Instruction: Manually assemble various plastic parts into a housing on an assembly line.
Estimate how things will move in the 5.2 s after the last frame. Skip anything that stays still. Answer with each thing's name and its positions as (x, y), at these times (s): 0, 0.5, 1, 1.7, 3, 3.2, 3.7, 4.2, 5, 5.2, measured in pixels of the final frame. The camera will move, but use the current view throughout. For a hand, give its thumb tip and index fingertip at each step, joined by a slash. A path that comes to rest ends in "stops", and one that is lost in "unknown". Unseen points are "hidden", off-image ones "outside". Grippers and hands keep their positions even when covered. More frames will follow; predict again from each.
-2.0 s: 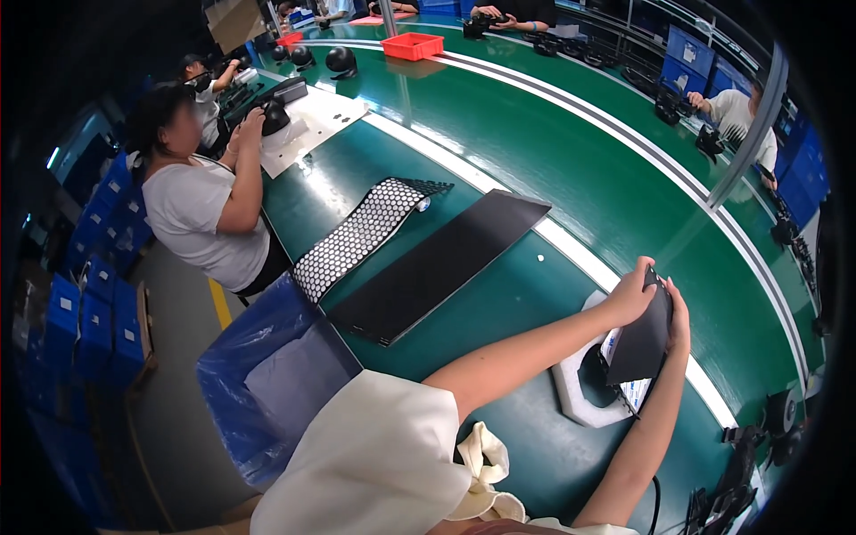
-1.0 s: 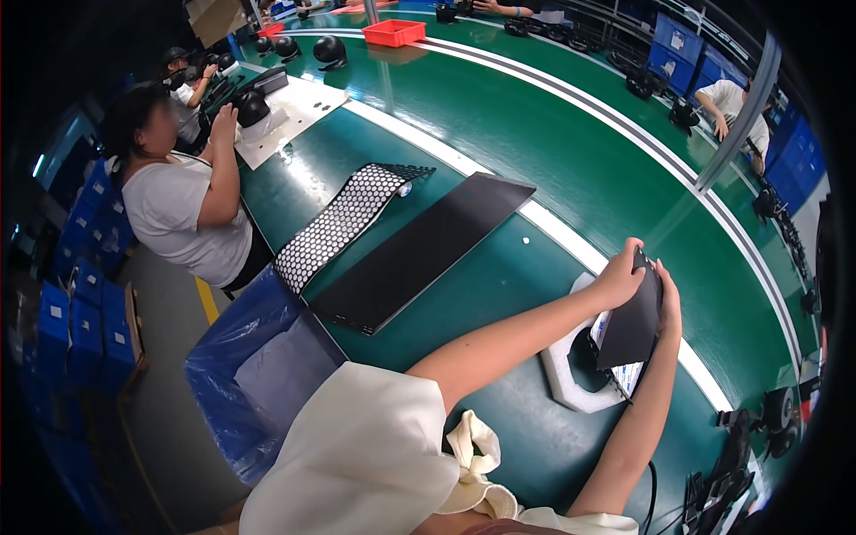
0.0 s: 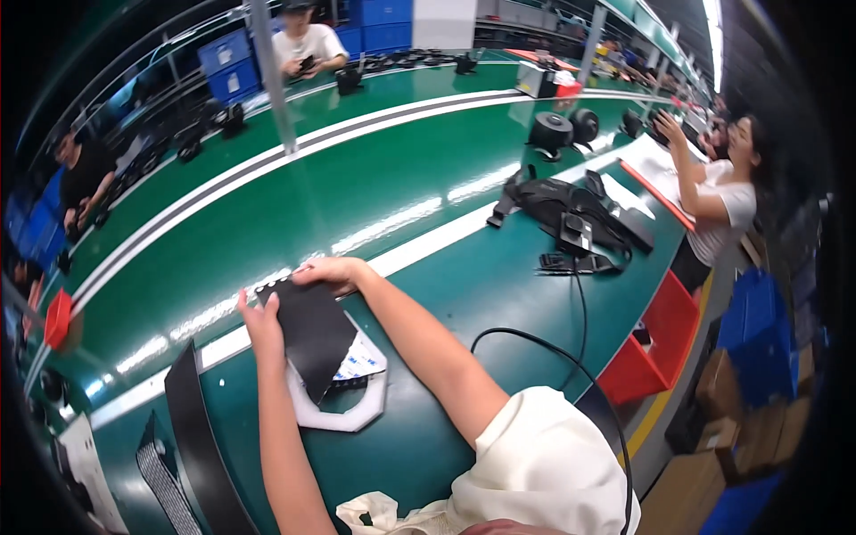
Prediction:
black sheet of adhesive pads: (316, 334) (303, 327) (298, 322) (308, 323) (308, 322) (311, 321) (333, 314) (333, 311) (312, 324) (312, 324)
left hand: (274, 296)/(250, 287) (262, 293)/(251, 285) (263, 285)/(254, 281) (270, 289)/(257, 283) (274, 287)/(259, 281) (275, 287)/(255, 281) (290, 290)/(269, 282) (290, 287)/(269, 281) (272, 292)/(254, 283) (274, 291)/(257, 283)
right hand: (294, 278)/(291, 289) (292, 288)/(288, 288) (293, 262)/(287, 271) (294, 266)/(286, 272) (295, 263)/(287, 270) (290, 263)/(284, 268) (303, 260)/(293, 269) (304, 258)/(293, 267) (291, 266)/(284, 273) (295, 267)/(285, 274)

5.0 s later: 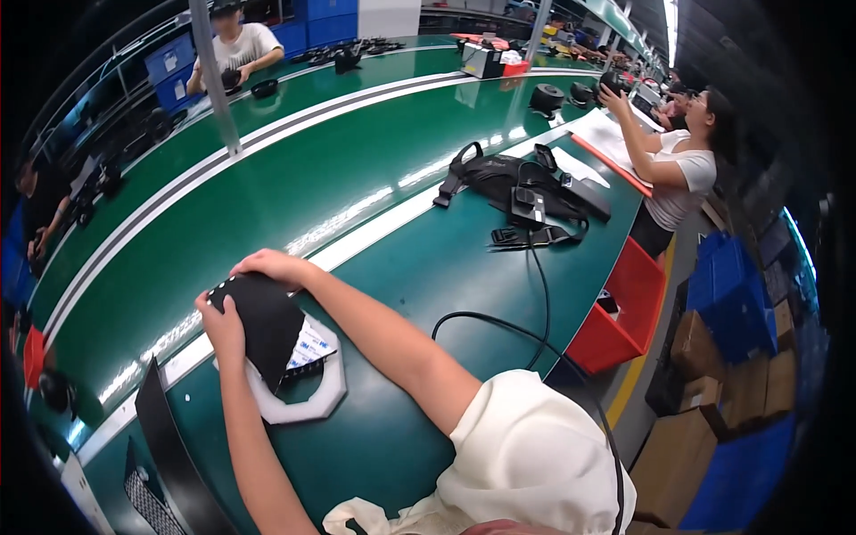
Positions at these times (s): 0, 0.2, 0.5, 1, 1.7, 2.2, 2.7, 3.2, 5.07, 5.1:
black sheet of adhesive pads: (267, 325) (268, 325) (267, 323) (273, 322) (286, 309) (286, 305) (287, 304) (287, 303) (235, 487) (238, 489)
left hand: (224, 297)/(205, 291) (226, 296)/(208, 290) (225, 295)/(208, 289) (230, 295)/(211, 289) (241, 287)/(219, 286) (242, 288)/(220, 287) (242, 287)/(221, 287) (242, 286)/(221, 286) (199, 471)/(188, 450) (204, 472)/(190, 452)
right hand: (239, 268)/(233, 277) (243, 269)/(235, 277) (241, 265)/(236, 275) (245, 265)/(237, 274) (251, 258)/(242, 268) (250, 257)/(241, 267) (251, 256)/(241, 266) (251, 256)/(242, 266) (172, 360)/(163, 350) (158, 359)/(150, 337)

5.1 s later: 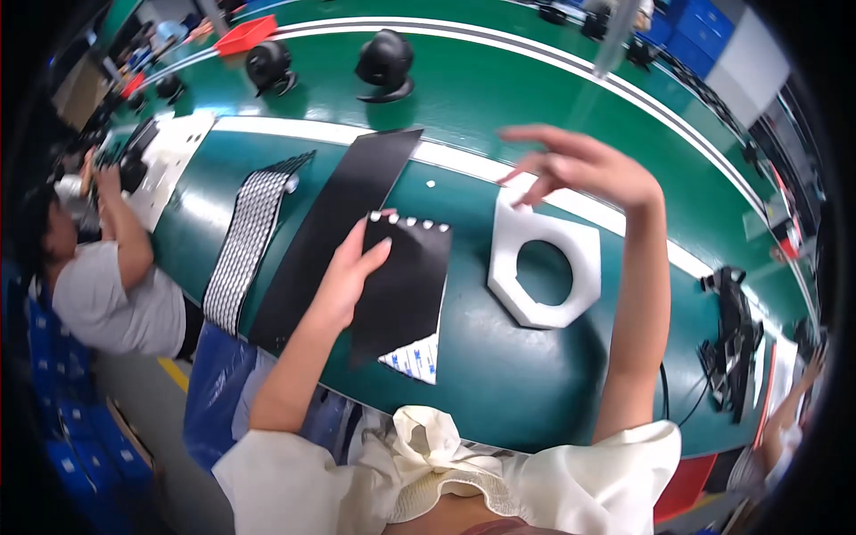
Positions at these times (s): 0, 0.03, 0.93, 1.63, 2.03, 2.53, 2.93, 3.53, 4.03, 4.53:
black sheet of adhesive pads: (403, 288) (400, 291) (400, 296) (493, 366) (503, 341) (531, 345) (520, 348) (509, 348) (518, 351) (532, 338)
round black plastic housing with curved stand: (384, 64) (384, 64) (432, 57) (570, 272) (558, 257) (558, 257) (558, 257) (558, 257) (558, 257) (548, 257)
left hand: (392, 243)/(397, 218) (392, 248)/(396, 221) (387, 267)/(366, 224) (483, 324)/(503, 293) (486, 306)/(497, 283) (506, 341)/(515, 300) (500, 340)/(504, 320) (512, 342)/(519, 322) (517, 333)/(514, 310) (524, 332)/(509, 318)
right hand: (556, 164)/(509, 139) (526, 144)/(498, 117) (454, 43)/(457, 50) (626, 221)/(579, 255) (640, 234)/(642, 257) (622, 290)/(649, 280) (546, 339)/(553, 328) (545, 352)/(540, 321) (542, 341)/(540, 310) (578, 248)/(597, 203)

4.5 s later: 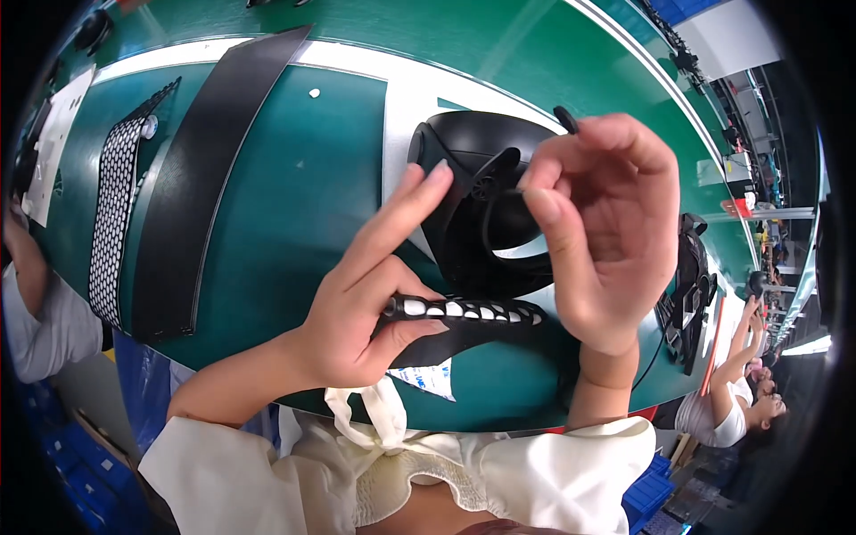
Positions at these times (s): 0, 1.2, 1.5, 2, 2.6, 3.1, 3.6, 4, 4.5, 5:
black sheet of adhesive pads: (455, 328) (455, 322) (449, 323) (441, 326) (441, 326) (434, 331) (429, 337) (409, 316) (452, 365) (457, 368)
round black plastic housing with curved stand: (479, 191) (491, 192) (490, 194) (496, 195) (493, 192) (507, 184) (507, 184) (507, 184) (486, 179) (484, 179)
small round black rubber pad: (566, 119) (676, 142) hidden hidden hidden hidden hidden (618, 184) stops
left hand: (443, 318)/(417, 298) (438, 313)/(416, 294) (422, 303)/(415, 286) (407, 300)/(397, 284) (410, 302)/(394, 280) (398, 322)/(366, 294) (419, 320)/(409, 293) (427, 296)/(406, 271) (448, 391)/(442, 365) (450, 391)/(451, 364)
right hand: (538, 195)/(584, 120) (556, 319)/(641, 149) (619, 223)/(617, 216) (610, 226)/(616, 220) (600, 205)/(571, 198) (600, 247)/(636, 201) (499, 312)/(501, 286) (496, 325)/(494, 289) (492, 245)/(527, 168) (485, 241)/(524, 184)

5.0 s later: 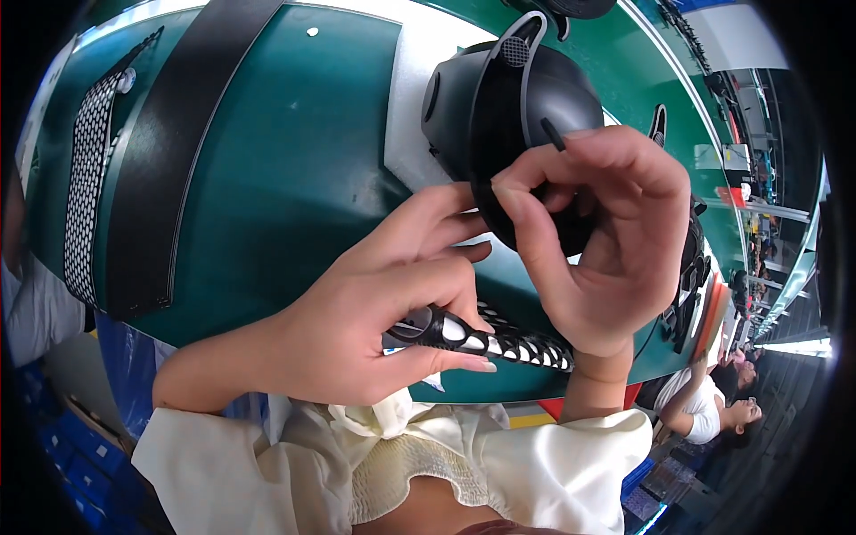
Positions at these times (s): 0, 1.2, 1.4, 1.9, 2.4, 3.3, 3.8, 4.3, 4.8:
black sheet of adhesive pads: (481, 341) (485, 326) (486, 320) (481, 319) (470, 302) (449, 336) (462, 331) (483, 349) (486, 347)
round black plastic housing with curved stand: (518, 124) (540, 146) (537, 142) (545, 144) (536, 143) (555, 156) (555, 156) (554, 152) (564, 157)
left hand: (471, 367)/(475, 337) (470, 348)/(470, 320) (465, 343)/(471, 311) (462, 339)/(464, 307) (447, 312)/(455, 281) (424, 324)/(449, 313) (452, 330)/(448, 317) (463, 366)/(448, 337) (465, 364)/(461, 333)
right hand: (521, 193)/(585, 128) (601, 241)/(614, 233) (592, 223)/(599, 217) (591, 227)/(595, 225) (575, 266)/(583, 221) (515, 344)/(523, 329) (515, 349)/(526, 337) (558, 273)/(597, 225) (554, 268)/(600, 231)

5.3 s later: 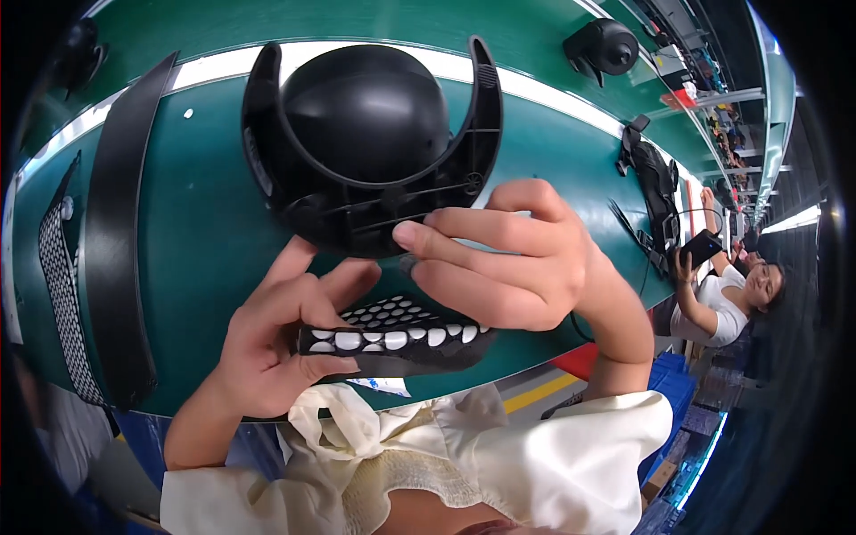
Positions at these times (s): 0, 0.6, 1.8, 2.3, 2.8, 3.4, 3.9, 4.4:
black sheet of adhesive pads: (399, 342) (403, 345) (418, 340) (416, 339) (421, 338) (419, 339) (417, 332) (394, 331)
round black plastic housing with curved stand: (366, 138) (359, 136) (400, 136) (400, 133) (417, 127) (405, 132) (404, 123) (376, 134)
left hand: (362, 363)/(339, 346) (369, 368)/(354, 349) (369, 362)/(352, 342) (367, 357)/(352, 343) (375, 362)/(364, 345) (375, 360)/(359, 347) (365, 344)/(348, 333) (356, 336)/(351, 301)
right hand: (444, 261)/(440, 261) (474, 256)/(486, 245) (505, 208)/(519, 182) (500, 195)/(498, 180) (511, 209)/(526, 182) (513, 199)/(520, 196) (515, 147)/(497, 177) (474, 186)/(432, 181)

